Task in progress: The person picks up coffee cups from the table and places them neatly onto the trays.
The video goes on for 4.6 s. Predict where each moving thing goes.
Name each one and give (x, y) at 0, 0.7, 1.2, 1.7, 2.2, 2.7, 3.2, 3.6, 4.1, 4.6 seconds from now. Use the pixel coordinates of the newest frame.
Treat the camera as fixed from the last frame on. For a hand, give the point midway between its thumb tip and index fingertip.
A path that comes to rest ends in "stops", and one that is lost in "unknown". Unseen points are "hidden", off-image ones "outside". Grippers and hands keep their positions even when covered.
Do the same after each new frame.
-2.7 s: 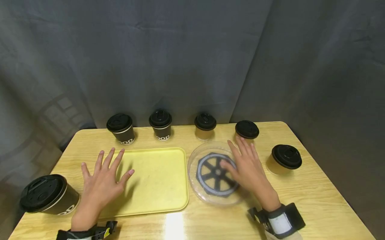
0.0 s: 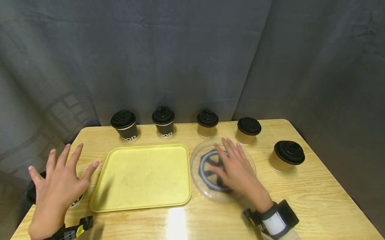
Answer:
left hand: (88, 154) (73, 156) (68, 163) (71, 168) stops

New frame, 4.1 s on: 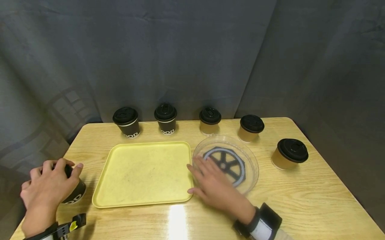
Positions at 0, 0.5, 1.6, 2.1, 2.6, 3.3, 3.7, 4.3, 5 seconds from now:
right hand: (189, 179) (185, 185) (183, 200) (186, 204) (191, 202) stops

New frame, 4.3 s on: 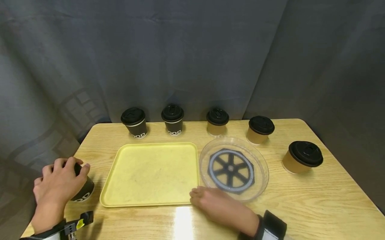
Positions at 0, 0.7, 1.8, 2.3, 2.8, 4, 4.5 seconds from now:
black paper coffee cup with black lid: (71, 183) (73, 181) (83, 167) (95, 159) (102, 153) (121, 149) (128, 147)
left hand: (83, 164) (82, 163) (95, 150) (107, 144) (115, 137) (131, 137) (138, 136)

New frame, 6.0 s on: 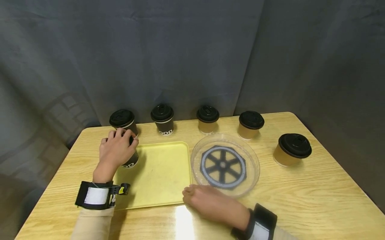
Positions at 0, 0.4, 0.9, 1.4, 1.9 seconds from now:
left hand: (134, 139) (136, 136) (140, 132) (134, 123) (131, 116)

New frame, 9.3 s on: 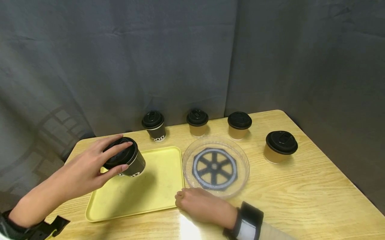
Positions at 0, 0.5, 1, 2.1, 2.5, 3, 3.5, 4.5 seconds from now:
black paper coffee cup with black lid: (125, 157) (128, 166) (131, 173) (132, 180) stops
left hand: (130, 157) (135, 166) (137, 173) (141, 181) (140, 181) (139, 180) (120, 187) (111, 193)

